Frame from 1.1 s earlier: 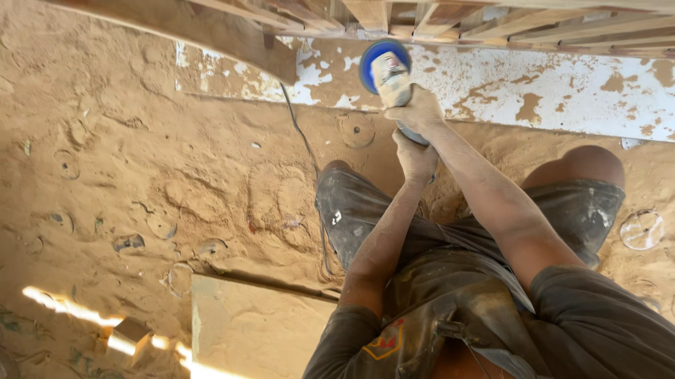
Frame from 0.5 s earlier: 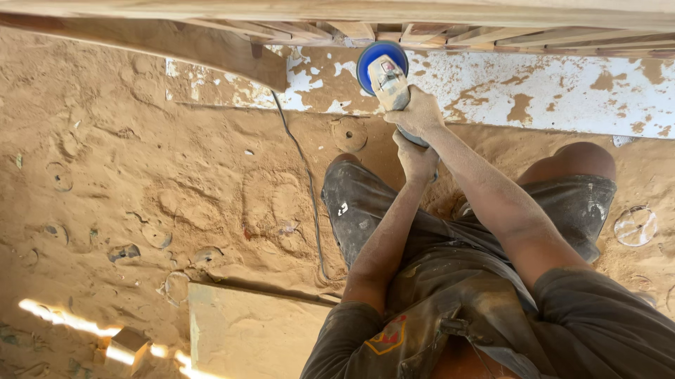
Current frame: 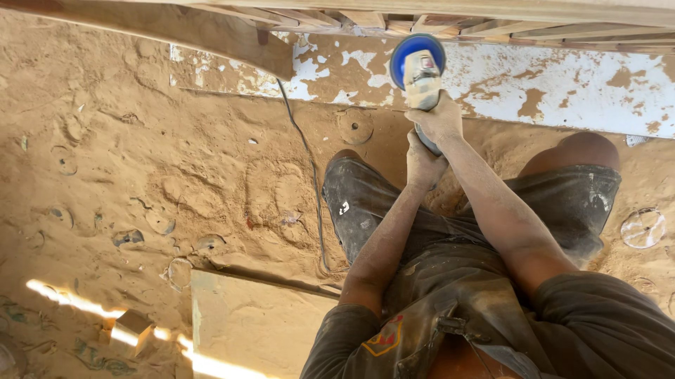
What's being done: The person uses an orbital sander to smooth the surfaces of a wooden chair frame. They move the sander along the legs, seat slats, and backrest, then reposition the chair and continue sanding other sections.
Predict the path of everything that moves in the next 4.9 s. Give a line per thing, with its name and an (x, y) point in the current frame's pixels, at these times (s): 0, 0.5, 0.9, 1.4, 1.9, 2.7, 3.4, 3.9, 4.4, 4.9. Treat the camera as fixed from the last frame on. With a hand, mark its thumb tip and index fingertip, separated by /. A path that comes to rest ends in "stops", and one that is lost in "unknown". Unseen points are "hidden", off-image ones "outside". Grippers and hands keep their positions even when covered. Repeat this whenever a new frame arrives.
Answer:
corded sander with blue disc: (423, 91) (433, 92) (483, 104) (464, 99) (478, 102) (507, 110) (572, 166) (553, 140) (543, 129) (579, 201)
left hand: (453, 150)/(422, 131) (474, 146)/(437, 133) (495, 164)/(465, 143) (505, 153)/(466, 138) (519, 158)/(476, 137) (547, 162)/(503, 140) (601, 188)/(565, 160) (516, 208)/(510, 156) outside outside
right hand: (406, 114)/(426, 98) (419, 118)/(440, 103) (461, 120)/(481, 111) (450, 123)/(467, 108) (462, 123)/(480, 107) (493, 127)/(512, 111) (571, 119)/(580, 108) (536, 143)/(537, 138) (541, 129)/(528, 123) (571, 198)/(577, 190)

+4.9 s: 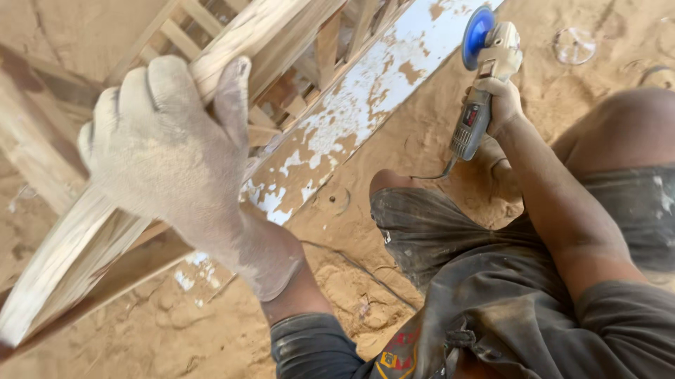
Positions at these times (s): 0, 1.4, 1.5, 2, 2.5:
corded sander with blue disc: (487, 79) (435, 34) (441, 26) (435, 32) outside
left hand: (230, 70)/(182, 98) outside outside outside outside
right hand: (480, 83)/(479, 76) (443, 48)/(440, 24) (449, 41)/(447, 18) (446, 45)/(440, 21) (483, 6)/outside

